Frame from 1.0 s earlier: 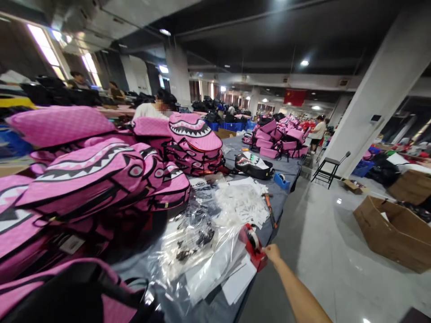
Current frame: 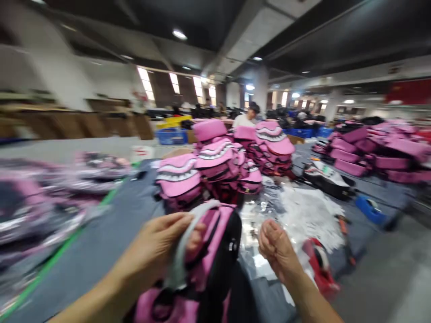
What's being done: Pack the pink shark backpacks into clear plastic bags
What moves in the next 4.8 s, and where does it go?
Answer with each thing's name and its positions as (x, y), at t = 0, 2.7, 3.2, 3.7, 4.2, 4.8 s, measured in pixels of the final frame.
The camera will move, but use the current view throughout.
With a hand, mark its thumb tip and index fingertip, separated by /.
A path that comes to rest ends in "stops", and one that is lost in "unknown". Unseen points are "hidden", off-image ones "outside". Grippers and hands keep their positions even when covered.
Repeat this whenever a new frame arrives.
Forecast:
pink shark backpack with hang tag: (202, 269) hidden hidden (199, 239) (197, 232) (196, 237)
large translucent wrapping sheet: (185, 240) hidden hidden (188, 204) stops

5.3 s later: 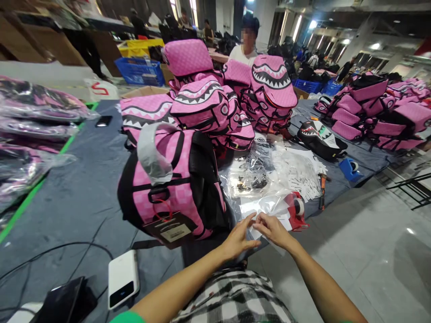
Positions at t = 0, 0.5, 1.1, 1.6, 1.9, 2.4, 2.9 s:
small translucent wrapping sheet: (264, 224) (198, 260) hidden outside (48, 258) (37, 303) (88, 291)
left hand: (260, 244)/(260, 220) (228, 228)/(232, 234) (148, 226)/(155, 227) (122, 240)/(138, 231) (157, 235)/(170, 228) (129, 189)/(139, 194) (139, 189)/(146, 197)
right hand: (255, 224)/(258, 225) (243, 226)/(247, 228) (226, 228)/(221, 231) (181, 208)/(177, 211) (188, 189)/(191, 193) (177, 186)/(189, 193) (167, 180)/(194, 187)

